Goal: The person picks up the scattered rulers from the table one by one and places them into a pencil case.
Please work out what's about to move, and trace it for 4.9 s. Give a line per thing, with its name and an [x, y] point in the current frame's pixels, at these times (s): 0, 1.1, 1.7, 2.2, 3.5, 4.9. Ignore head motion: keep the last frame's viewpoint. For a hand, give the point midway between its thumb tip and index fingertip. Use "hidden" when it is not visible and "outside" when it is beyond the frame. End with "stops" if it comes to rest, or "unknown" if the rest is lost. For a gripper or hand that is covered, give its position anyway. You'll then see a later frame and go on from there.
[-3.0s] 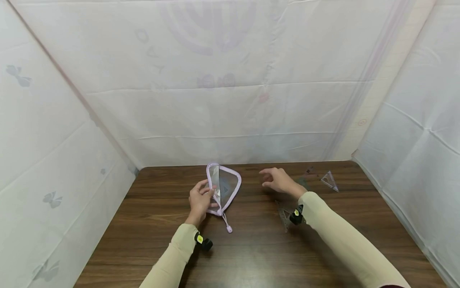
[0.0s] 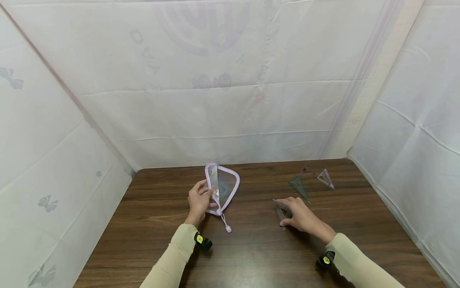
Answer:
clear triangular ruler: [280, 213] [283, 214] [285, 208] [285, 203] [284, 196] [282, 192]
right hand: [273, 213] [278, 206] [282, 200] [281, 195] [281, 189] [279, 185]

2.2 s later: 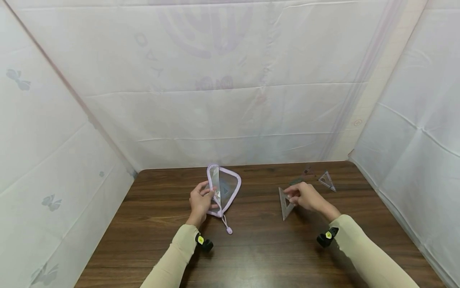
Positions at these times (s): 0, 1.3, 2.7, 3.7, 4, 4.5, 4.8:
clear triangular ruler: [286, 205] [285, 197] [283, 194] [276, 189] [274, 188] [268, 185] [263, 183]
right hand: [282, 197] [282, 190] [280, 186] [273, 182] [270, 181] [264, 178] [259, 176]

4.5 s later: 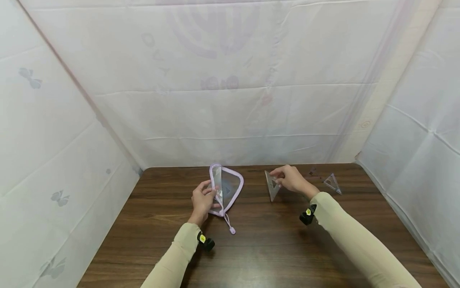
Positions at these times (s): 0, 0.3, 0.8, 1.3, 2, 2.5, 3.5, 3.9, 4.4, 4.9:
clear triangular ruler: [272, 186] [267, 184] [259, 181] [254, 181] [245, 181] [238, 180] [229, 185] [227, 185] [225, 187] [225, 189]
right hand: [268, 179] [263, 176] [254, 174] [249, 174] [240, 173] [233, 174] [225, 177] [223, 178] [221, 180] [221, 181]

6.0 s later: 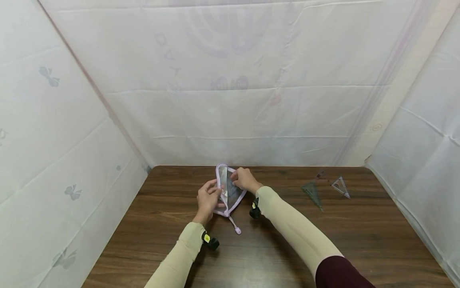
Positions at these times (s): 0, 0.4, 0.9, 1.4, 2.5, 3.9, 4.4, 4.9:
right hand: [226, 181] [226, 180] [227, 179] [231, 176] [243, 174] [263, 183] [277, 187] [289, 189]

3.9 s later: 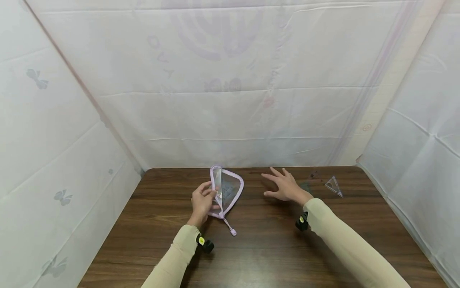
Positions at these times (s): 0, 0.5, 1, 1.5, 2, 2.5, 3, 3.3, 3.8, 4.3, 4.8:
right hand: [258, 184] [271, 187] [283, 189] [294, 185] [302, 185] [301, 187] [302, 189] [302, 189] [303, 189] [304, 185] [303, 180]

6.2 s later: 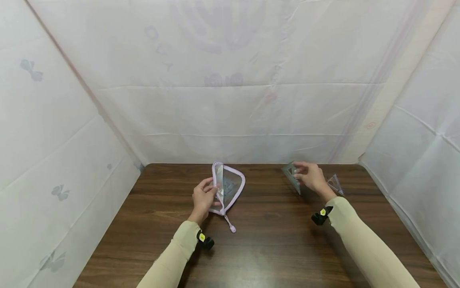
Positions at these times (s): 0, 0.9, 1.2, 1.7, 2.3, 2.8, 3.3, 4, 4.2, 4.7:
green triangular ruler: [292, 175] [273, 173] [267, 173] [259, 172] [250, 171] [242, 172] [236, 176] [230, 182] [229, 184] [226, 186]
right hand: [289, 170] [269, 168] [262, 168] [254, 168] [245, 167] [236, 169] [232, 170] [225, 175] [223, 177] [220, 180]

